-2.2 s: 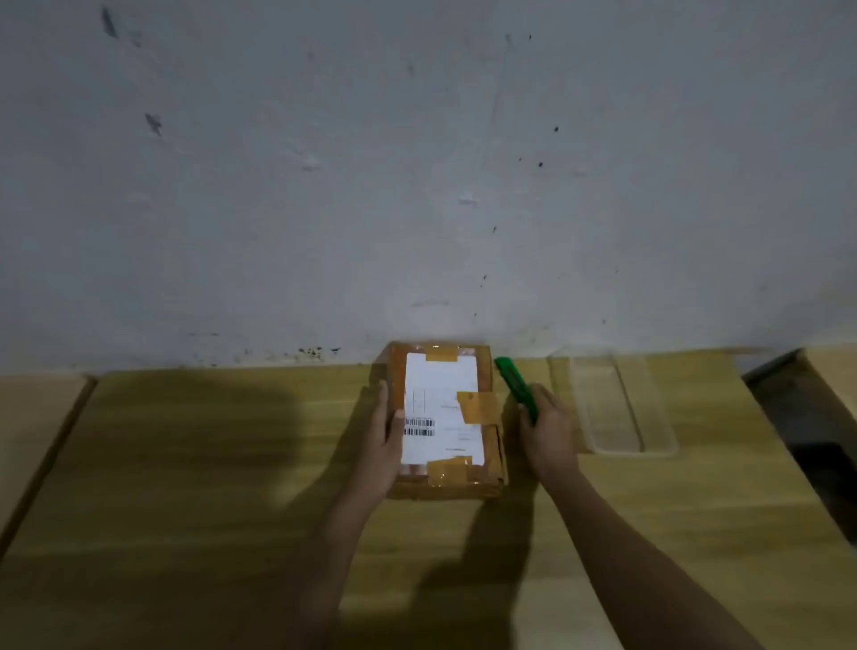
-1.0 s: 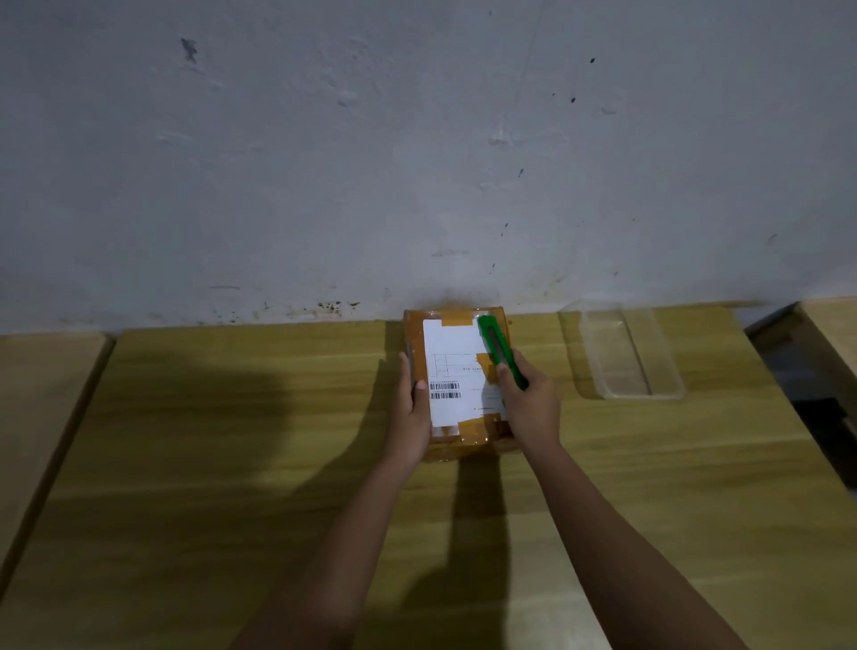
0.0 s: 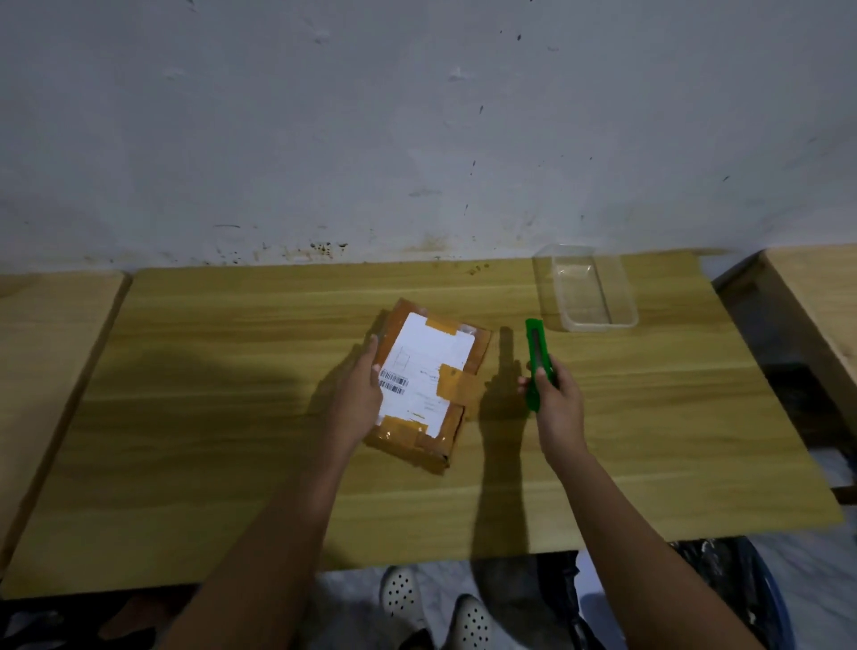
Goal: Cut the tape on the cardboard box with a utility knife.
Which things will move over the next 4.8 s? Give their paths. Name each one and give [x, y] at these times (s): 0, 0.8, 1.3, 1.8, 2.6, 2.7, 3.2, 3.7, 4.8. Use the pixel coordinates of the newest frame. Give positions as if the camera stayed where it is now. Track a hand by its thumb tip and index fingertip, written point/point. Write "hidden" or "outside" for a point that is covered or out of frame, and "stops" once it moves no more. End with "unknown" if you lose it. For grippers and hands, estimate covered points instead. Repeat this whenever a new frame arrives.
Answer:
cardboard box with white label: [426, 382] [427, 375] [433, 371] [432, 373] [429, 373] [429, 374] [428, 376] [430, 378] [445, 405]
green utility knife: [538, 359] [529, 344] [526, 362] [524, 364] [507, 355] [506, 354] [521, 398] [540, 398] [514, 409]
left hand: [376, 365]/[369, 331] [385, 380]/[342, 355] [391, 368]/[354, 337] [388, 374]/[348, 344] [384, 376]/[347, 346] [384, 376]/[346, 346] [382, 378]/[346, 350] [402, 385]/[364, 341] [468, 466]/[387, 403]
right hand: [537, 373]/[540, 354] [536, 357]/[545, 337] [538, 372]/[537, 364] [534, 376]/[531, 344] [515, 365]/[505, 329] [516, 366]/[504, 330] [529, 412]/[519, 373] [541, 409]/[543, 374] [516, 425]/[516, 386]

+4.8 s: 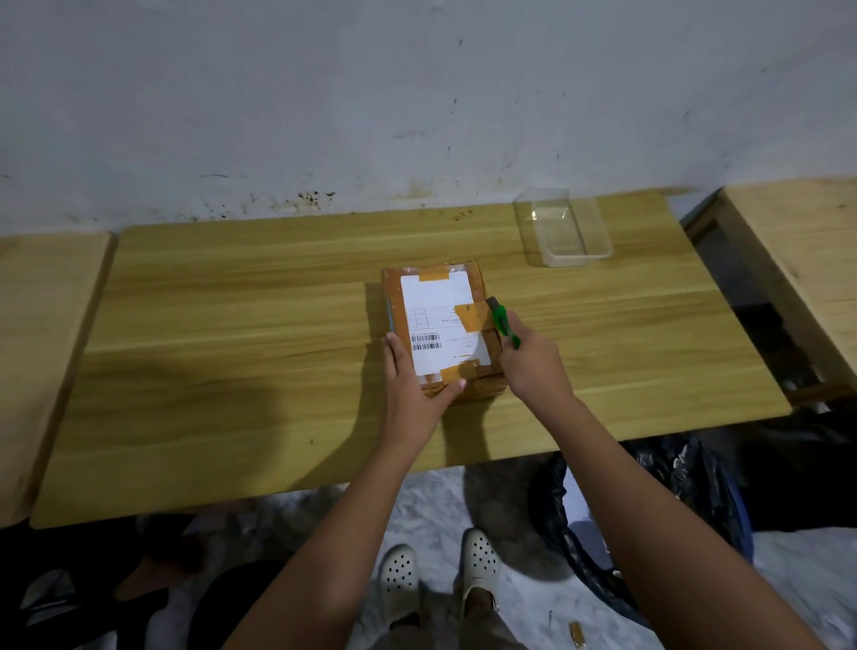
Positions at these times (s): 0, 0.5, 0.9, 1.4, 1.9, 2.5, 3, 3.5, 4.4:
green utility knife: [505, 326] [498, 328] [510, 362] [554, 353] [550, 351] [547, 362] [539, 346] [534, 338] [520, 331]
left hand: [466, 377]/[388, 329] [467, 376]/[387, 327] [465, 373]/[386, 329] [476, 379]/[403, 326] [500, 380]/[466, 327] [532, 387]/[490, 325] [499, 377]/[468, 319] stops
right hand: [508, 338]/[505, 307] [507, 343]/[503, 305] [512, 378]/[506, 344] [551, 364]/[556, 330] [549, 362]/[554, 335] [550, 368]/[553, 343] [539, 354]/[543, 326] [535, 348]/[534, 316] [515, 354]/[519, 326]

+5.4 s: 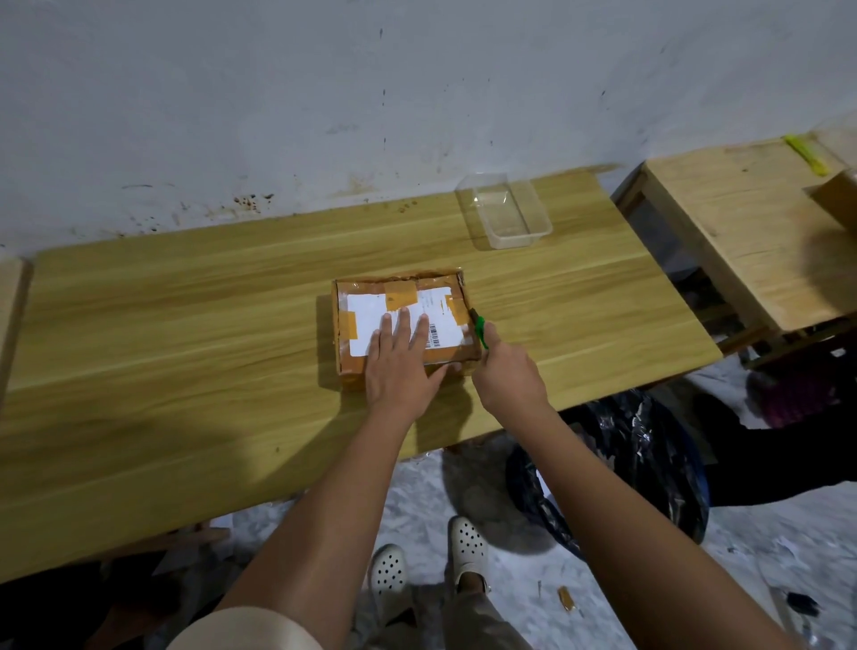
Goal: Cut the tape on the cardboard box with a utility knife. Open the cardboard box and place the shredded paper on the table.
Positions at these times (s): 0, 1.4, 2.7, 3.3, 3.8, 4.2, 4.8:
cardboard box with white label: [406, 326] [396, 331] [361, 284] [361, 274] [363, 278] [363, 295] [369, 304]
green utility knife: [482, 332] [501, 351] [464, 284] [434, 228] [432, 216] stops
left hand: [452, 357]/[421, 307] [386, 341]/[299, 346] [324, 266]/[290, 244] [326, 262]/[299, 235] [338, 304]/[311, 306] [305, 296]/[282, 285] [342, 345]/[299, 304]
right hand: [484, 355]/[490, 314] [498, 354]/[505, 318] [462, 281]/[470, 272] [431, 217]/[443, 216] [388, 224]/[385, 215] [424, 298]/[428, 281] [410, 335]/[398, 315]

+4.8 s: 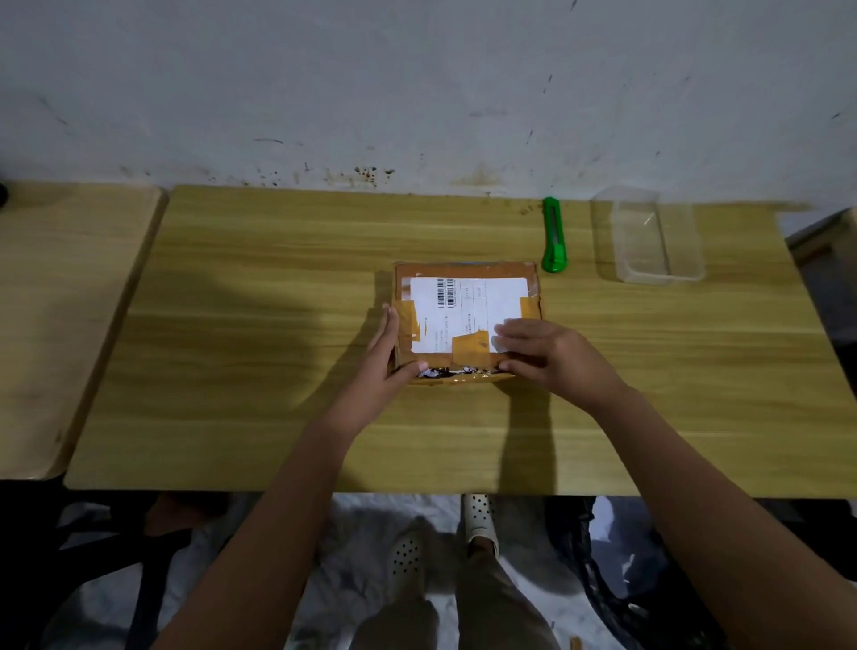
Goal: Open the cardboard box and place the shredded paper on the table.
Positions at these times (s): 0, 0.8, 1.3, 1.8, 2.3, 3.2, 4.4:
cardboard box with white label: [467, 320] [472, 292] [479, 277] [476, 279] [474, 283] stops
bunch of white shredded paper: [455, 371] [455, 371] [455, 371] [455, 371] [455, 371] [471, 314] [469, 323]
left hand: [429, 360]/[394, 303] [409, 210]/[402, 195] [439, 224]/[395, 172] [442, 217]/[432, 171] [443, 260]/[447, 223] [459, 318]/[441, 266] [462, 363]/[453, 283]
right hand: [503, 366]/[495, 340] [538, 191]/[547, 158] [528, 211]/[561, 168] [524, 222]/[547, 183] [514, 249]/[535, 208] [472, 332]/[495, 263] [472, 365]/[473, 283]

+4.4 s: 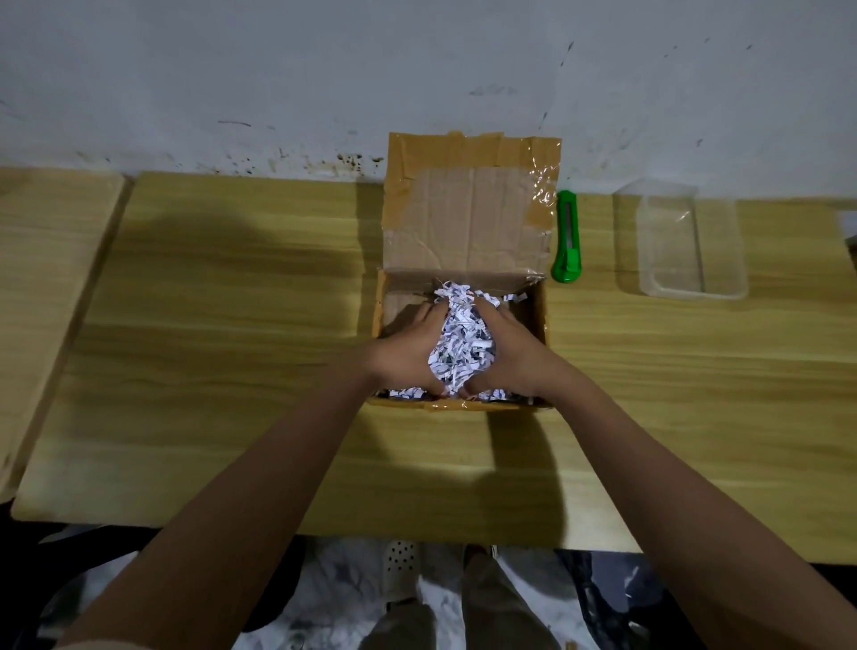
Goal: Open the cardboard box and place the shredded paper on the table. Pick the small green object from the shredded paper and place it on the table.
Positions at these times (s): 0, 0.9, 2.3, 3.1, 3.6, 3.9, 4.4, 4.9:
bunch of white shredded paper: [462, 343] [480, 314] [745, 377] [775, 385] [760, 380] stops
few loose paper strips: hidden hidden [462, 350] [462, 350] [462, 350] [462, 350] [462, 350] [436, 353]
left hand: [450, 392]/[444, 295] [468, 373]/[470, 260] [778, 404]/[761, 328] [789, 395]/[789, 340] [716, 326]/[692, 285] [386, 297]/[355, 272] [381, 308]/[374, 274] [381, 299]/[379, 267]
right hand: [462, 396]/[468, 297] [471, 374]/[486, 265] [816, 413]/[831, 347] outside [800, 358]/[792, 311] [536, 322]/[520, 298] [494, 333]/[495, 302] [459, 358]/[444, 332]

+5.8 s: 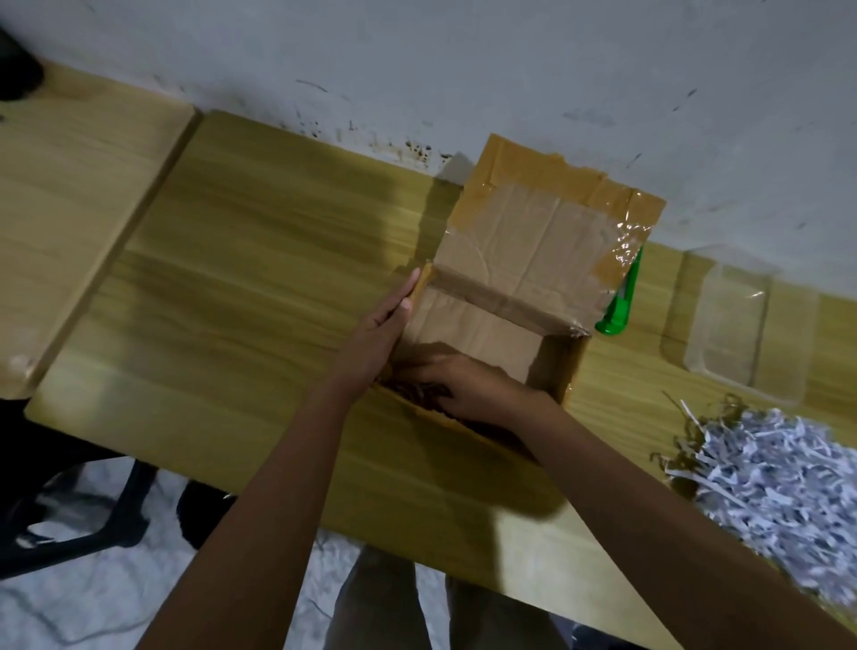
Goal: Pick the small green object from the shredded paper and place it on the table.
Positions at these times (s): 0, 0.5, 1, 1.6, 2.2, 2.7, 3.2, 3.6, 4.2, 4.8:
cardboard box with white label: [502, 319] [501, 318] [501, 318] [492, 314] [466, 321] [477, 321] stops
bunch of white shredded paper: [782, 499] [782, 499] [782, 499] [782, 499] [782, 499] [789, 502] [743, 505] [788, 531] [779, 535] [779, 535]
few loose paper strips: [426, 391] [445, 384] [422, 392] [431, 398] [496, 360] hidden hidden hidden hidden hidden
small mint-green object: hidden hidden hidden hidden hidden hidden [773, 493] [773, 493] [773, 493] [803, 497]
left hand: [414, 301]/[423, 271] [413, 301]/[421, 271] [413, 302]/[424, 271] [402, 304]/[408, 270] [387, 312]/[392, 280] [809, 469]/[820, 432] [686, 478]/[710, 446] [801, 523]/[825, 477] [713, 504]/[725, 432] [718, 477]/[717, 418]
right hand: [436, 391]/[391, 369] [463, 390]/[423, 369] [439, 396]/[396, 367] [426, 394]/[414, 394] [503, 363]/[493, 353] [830, 503]/[841, 467] [841, 587]/[830, 539] [834, 544]/[815, 492] [831, 521]/[832, 484] [805, 498]/[812, 479]

